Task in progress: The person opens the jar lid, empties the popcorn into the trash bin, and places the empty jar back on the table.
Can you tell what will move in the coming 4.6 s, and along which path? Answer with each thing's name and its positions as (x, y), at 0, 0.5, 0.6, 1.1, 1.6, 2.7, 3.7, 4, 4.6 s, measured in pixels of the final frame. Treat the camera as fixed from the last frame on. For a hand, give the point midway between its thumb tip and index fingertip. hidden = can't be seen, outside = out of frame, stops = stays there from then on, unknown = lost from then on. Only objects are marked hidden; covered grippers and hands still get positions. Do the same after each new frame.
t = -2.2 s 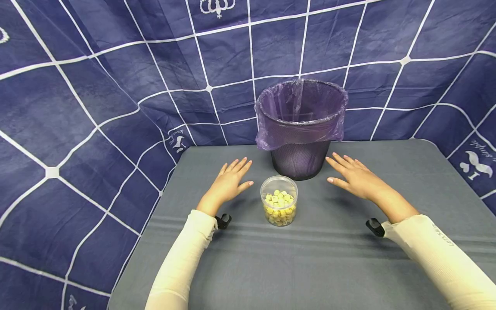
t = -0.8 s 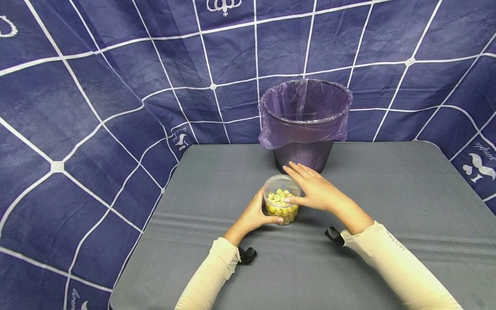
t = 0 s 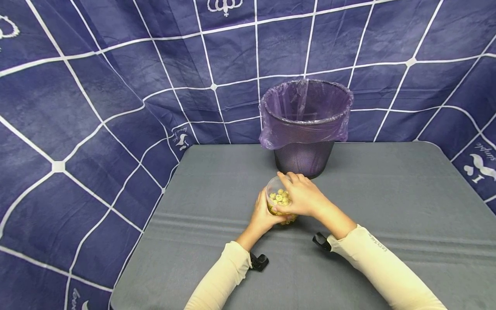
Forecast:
clear round jar lid: (281, 190) (288, 193) (289, 194) stops
right hand: (275, 192) (282, 197) (282, 200) (284, 188) (283, 200) (287, 197) (288, 193) (287, 199) (288, 191)

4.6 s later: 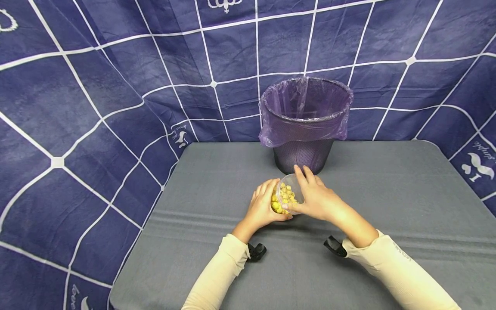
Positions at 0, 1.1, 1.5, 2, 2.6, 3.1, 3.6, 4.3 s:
clear round jar lid: (292, 190) (303, 187) (325, 185) (338, 193) (339, 199) (345, 199) stops
right hand: (288, 189) (304, 189) (325, 186) (338, 194) (338, 201) (327, 174) (328, 126) (346, 95)

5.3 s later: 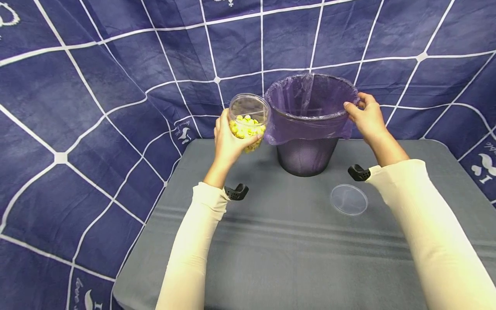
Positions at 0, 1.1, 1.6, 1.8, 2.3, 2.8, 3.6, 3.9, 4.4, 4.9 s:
clear plastic jar: (248, 121) (268, 86) (267, 81) (271, 79) (282, 78) (282, 77) (262, 76) (256, 80) (255, 105) (264, 128)
yellow popcorn: (246, 130) (255, 85) (279, 95) (283, 97) (303, 155) stops
left hand: (243, 122) (267, 85) (272, 76) (279, 70) (298, 80) (298, 81) (264, 76) (253, 81) (249, 101) (257, 125)

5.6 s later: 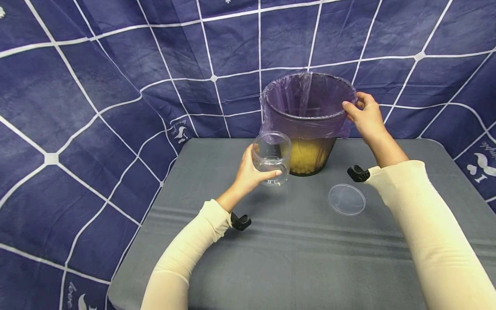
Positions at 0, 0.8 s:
clear plastic jar: (272, 158) (284, 187)
left hand: (266, 157) (277, 187)

